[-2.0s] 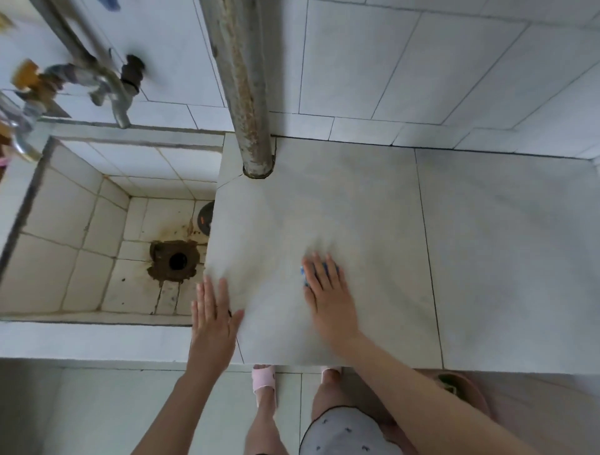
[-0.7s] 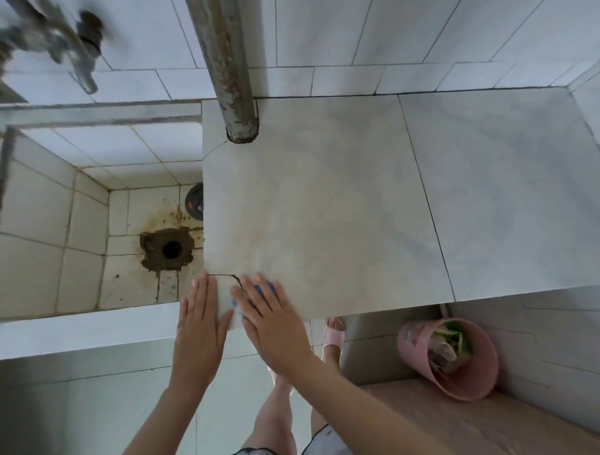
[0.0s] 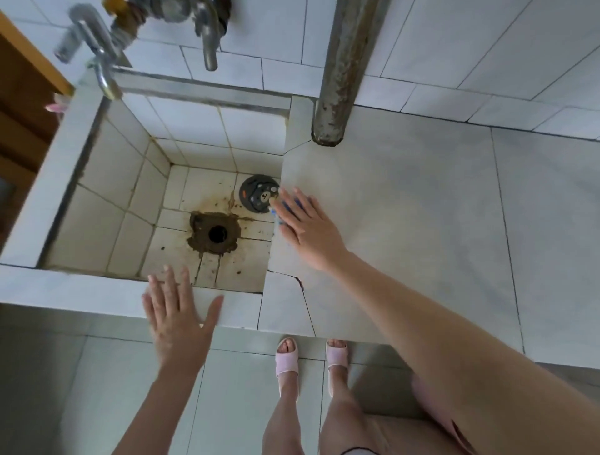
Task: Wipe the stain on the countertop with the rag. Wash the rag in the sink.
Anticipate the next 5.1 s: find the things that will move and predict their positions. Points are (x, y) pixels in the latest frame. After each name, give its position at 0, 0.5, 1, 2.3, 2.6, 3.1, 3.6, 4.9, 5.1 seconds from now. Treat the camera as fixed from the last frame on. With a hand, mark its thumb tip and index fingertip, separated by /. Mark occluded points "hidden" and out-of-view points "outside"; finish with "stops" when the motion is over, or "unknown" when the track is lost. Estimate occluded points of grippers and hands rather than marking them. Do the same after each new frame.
blue and white zigzag rag: (287, 208) (278, 225) (272, 309) (295, 262) (258, 237) (146, 184) (112, 123) (140, 137) (139, 136)
chrome faucet lever: (73, 39) (73, 39) (73, 39) (73, 39) (73, 39) (73, 39) (82, 30) (113, 49) (113, 49)
left hand: (221, 294)/(181, 269) (217, 295)/(180, 270) (216, 296)/(195, 270) (289, 259)/(296, 251) (241, 228)/(250, 236) (130, 181)/(136, 177) (95, 114)/(105, 110) (122, 127)/(133, 122) (123, 127)/(133, 120)
right hand: (282, 223)/(278, 205) (268, 242)/(260, 219) (274, 337)/(254, 310) (309, 253)/(309, 251) (269, 216)/(268, 220) (179, 137)/(177, 135) (35, 35)/outside (154, 119)/(163, 128) (147, 118)/(152, 120)

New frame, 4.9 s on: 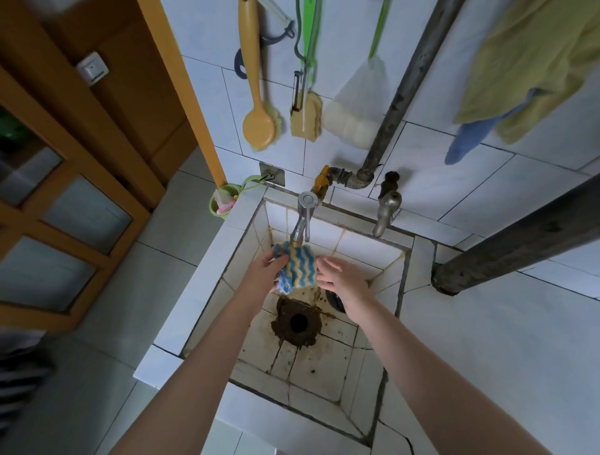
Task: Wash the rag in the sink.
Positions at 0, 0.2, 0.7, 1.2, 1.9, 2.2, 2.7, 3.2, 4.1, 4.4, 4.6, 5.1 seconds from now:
blue and white zigzag rag: (295, 267) (295, 266) (297, 262) (304, 259) (302, 261) (284, 266) (291, 268) (308, 266) (305, 267) (282, 260) (280, 256) (281, 269)
left hand: (285, 258)/(291, 250) (286, 257)/(291, 249) (284, 253)/(287, 249) (288, 249)/(292, 245) (286, 253)/(290, 247) (268, 259)/(275, 252) (275, 258)/(282, 253) (295, 253)/(297, 249) (293, 253)/(294, 251) (275, 251)/(274, 245) (269, 247)/(269, 241) (277, 255)/(282, 261)
right hand: (315, 261)/(313, 260) (308, 257)/(308, 255) (311, 256)/(312, 255) (317, 253)/(319, 251) (315, 256)/(315, 252) (295, 255)/(296, 252) (305, 255)/(303, 253) (324, 256)/(325, 254) (321, 255)/(320, 254) (291, 260)/(294, 248) (290, 253)/(292, 248) (288, 252)/(287, 251)

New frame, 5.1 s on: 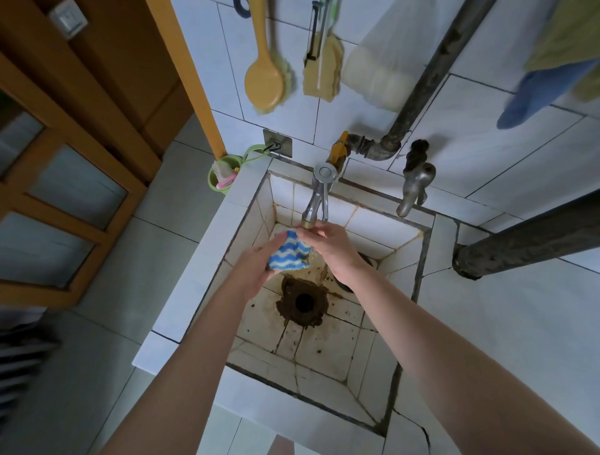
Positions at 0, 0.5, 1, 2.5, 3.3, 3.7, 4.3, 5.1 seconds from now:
blue and white zigzag rag: (290, 251) (294, 247) (299, 244) (281, 238) (289, 238) (286, 239) (299, 240) (314, 230)
left hand: (285, 235)/(290, 242) (287, 235)/(286, 231) (293, 237)/(293, 231) (263, 218)/(270, 219) (269, 221)/(278, 222) (268, 222)/(276, 222) (285, 220)/(293, 221) (299, 237)/(293, 219)
right hand: (297, 232)/(295, 231) (308, 238)/(305, 235) (315, 232)/(316, 230) (295, 241)/(292, 237) (309, 240)/(302, 232) (306, 236)/(299, 233) (308, 228)/(308, 226) (323, 217)/(326, 216)

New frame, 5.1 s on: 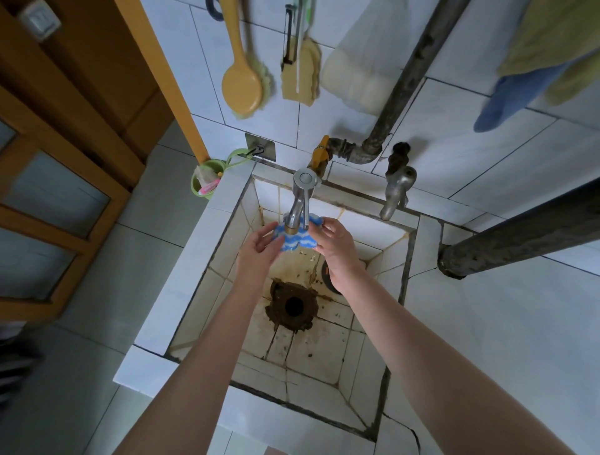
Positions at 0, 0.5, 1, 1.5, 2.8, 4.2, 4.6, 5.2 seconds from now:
blue and white zigzag rag: (299, 235) (300, 245) (282, 256) (284, 254) (306, 245) (310, 237) (303, 236) (291, 230)
left hand: (283, 242)/(278, 225) (271, 242)/(283, 235) (274, 246)/(280, 240) (264, 244)/(266, 239) (281, 231)/(289, 230) (295, 240)/(289, 225) (280, 235)/(280, 227) (274, 232)/(274, 219)
right hand: (307, 222)/(311, 221) (290, 239)/(297, 233) (302, 238)/(300, 231) (293, 235)/(293, 235) (324, 228)/(321, 228) (327, 219)/(324, 221) (321, 220)/(318, 221) (292, 241)/(300, 221)

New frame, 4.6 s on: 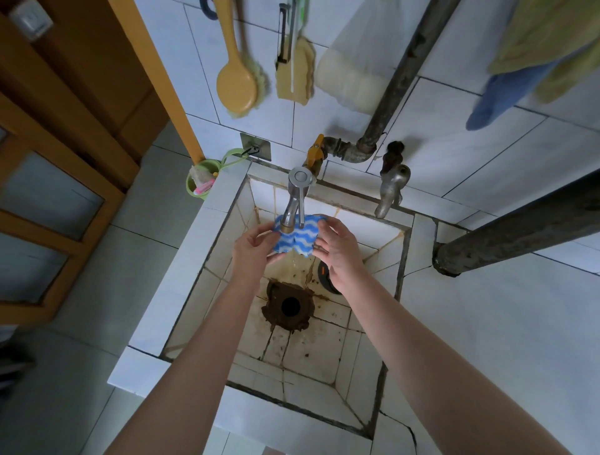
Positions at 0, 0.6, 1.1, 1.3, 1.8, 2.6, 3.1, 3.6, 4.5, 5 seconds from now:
blue and white zigzag rag: (299, 235) (287, 229) (277, 230) (273, 230) (275, 234) (277, 236) (283, 243) (286, 252) (286, 248) (282, 245)
left hand: (276, 235)/(276, 226) (270, 231)/(270, 219) (268, 237)/(264, 220) (263, 236)/(262, 220) (264, 243)/(264, 224) (276, 245)/(272, 226) (275, 239)/(275, 232) (278, 238)/(279, 237) (270, 245)/(254, 234) (271, 242)/(265, 235)
right hand: (317, 218)/(313, 220) (288, 240)/(296, 220) (290, 231)/(288, 225) (275, 247)/(279, 228) (284, 238)/(286, 229) (285, 228)/(287, 225) (287, 229)/(287, 231) (291, 231)/(287, 234) (280, 232)/(278, 244) (287, 236)/(281, 241)

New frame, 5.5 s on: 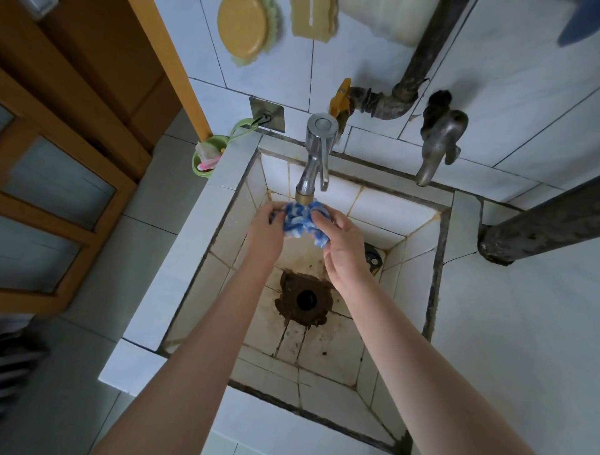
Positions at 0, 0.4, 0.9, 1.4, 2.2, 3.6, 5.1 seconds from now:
blue and white zigzag rag: (305, 222) (302, 221) (294, 228) (293, 226) (300, 224) (307, 234) (303, 234)
left hand: (280, 211)/(288, 210) (294, 217)/(295, 207) (287, 226)/(287, 212) (288, 229)/(288, 212) (291, 227)/(297, 210) (296, 239)/(297, 223) (285, 211)/(293, 219)
right hand: (310, 215)/(310, 208) (295, 209)/(297, 213) (301, 209)/(282, 209) (298, 212)/(286, 202) (296, 211)/(289, 210) (311, 214)/(299, 218) (313, 214)/(307, 215)

